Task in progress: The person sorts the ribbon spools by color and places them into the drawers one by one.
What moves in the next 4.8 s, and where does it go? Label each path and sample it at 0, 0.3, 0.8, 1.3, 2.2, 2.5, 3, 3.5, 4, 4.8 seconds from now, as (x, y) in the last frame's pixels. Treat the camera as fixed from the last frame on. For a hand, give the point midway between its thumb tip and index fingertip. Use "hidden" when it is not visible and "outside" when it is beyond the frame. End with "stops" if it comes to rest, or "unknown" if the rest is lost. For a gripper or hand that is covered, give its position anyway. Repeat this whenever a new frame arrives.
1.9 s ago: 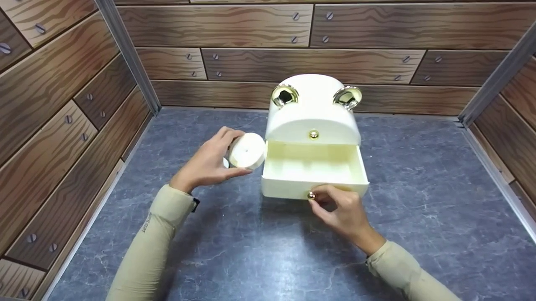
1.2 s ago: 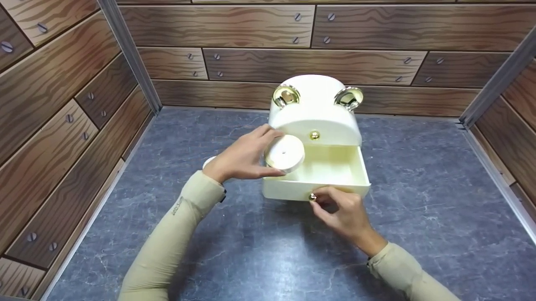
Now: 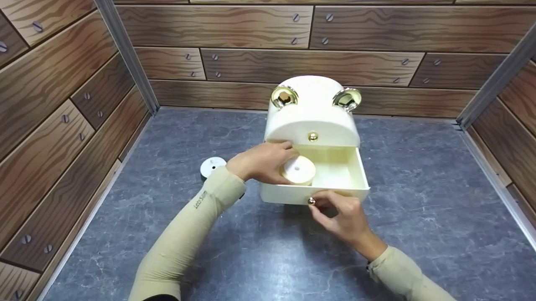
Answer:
cream rectangular drawer with gold knob: (314, 182) (313, 182) (314, 182) (314, 183) (313, 182) (313, 182) (314, 182) (313, 177) (313, 173) (312, 166)
left hand: (303, 177) (301, 181) (299, 181) (300, 180) (298, 120) (288, 114) stops
right hand: (319, 205) (319, 205) (318, 205) (319, 206) (319, 205) (319, 205) (318, 204) (318, 199) (318, 192) (316, 180)

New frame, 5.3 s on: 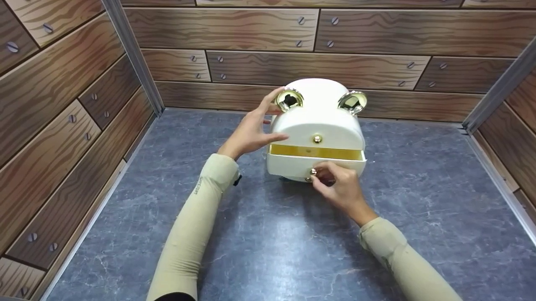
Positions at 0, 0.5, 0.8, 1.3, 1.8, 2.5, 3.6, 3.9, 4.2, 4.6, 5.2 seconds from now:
right hand: (320, 176) (320, 172) (321, 171) (320, 167) (320, 166) (319, 165) (319, 165) (319, 166) (319, 166) (323, 170) (318, 183)

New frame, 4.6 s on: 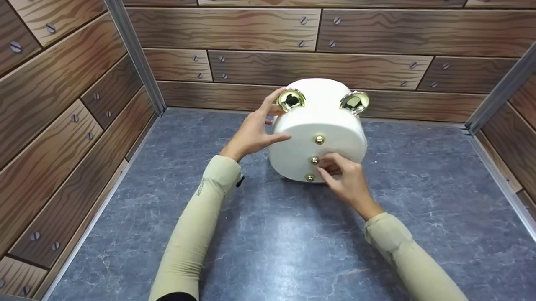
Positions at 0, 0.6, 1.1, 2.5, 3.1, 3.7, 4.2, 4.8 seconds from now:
right hand: (325, 170) (319, 183) (316, 183) (315, 184) (313, 182) (313, 180) (312, 181) (313, 185)

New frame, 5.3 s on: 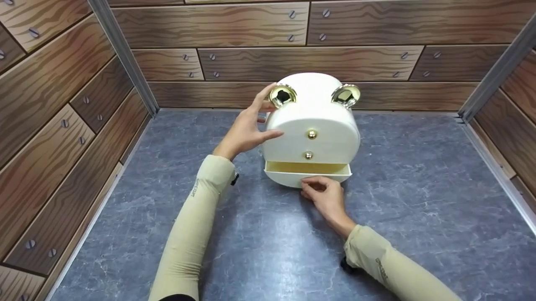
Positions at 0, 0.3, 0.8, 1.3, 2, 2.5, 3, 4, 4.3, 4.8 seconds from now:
cream curved-base drawer with gold knob: (307, 176) (308, 177) (308, 181) (308, 185) (309, 190) stops
left hand: (288, 115) (287, 115) (287, 115) (288, 115) (287, 115) (285, 116) (257, 142) (230, 173) stops
right hand: (309, 186) (308, 189) (309, 196) (310, 202) (310, 209) stops

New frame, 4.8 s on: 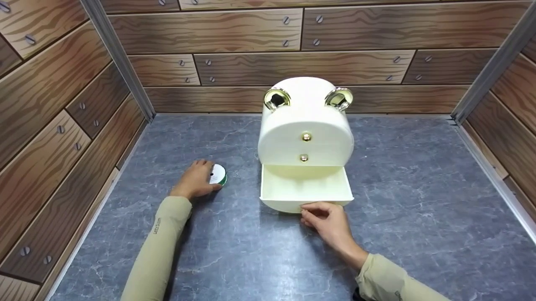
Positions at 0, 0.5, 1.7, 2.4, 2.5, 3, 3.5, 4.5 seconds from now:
green ribbon spool: (216, 175) (217, 172) (252, 177) (260, 179) (261, 179) (264, 179) (266, 179) (305, 182)
left hand: (228, 178) (231, 174) (267, 180) (276, 182) (276, 182) (278, 186) (280, 186) (279, 180)

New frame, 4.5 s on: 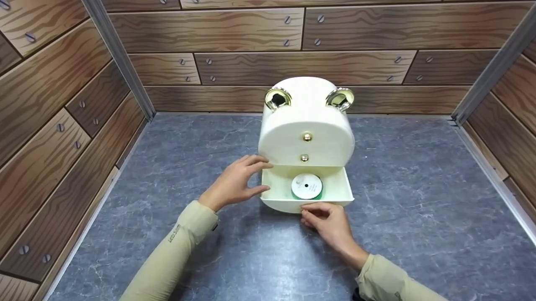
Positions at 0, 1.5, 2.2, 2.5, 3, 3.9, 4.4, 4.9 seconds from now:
cream curved-base drawer with gold knob: (307, 194) (306, 194) (305, 191) (305, 189) (305, 187) (304, 182) (304, 179) (304, 177)
left hand: (279, 180) (288, 115) stops
right hand: (308, 213) (308, 213) (307, 210) (307, 209) (306, 204) (307, 199) (306, 192) (305, 188)

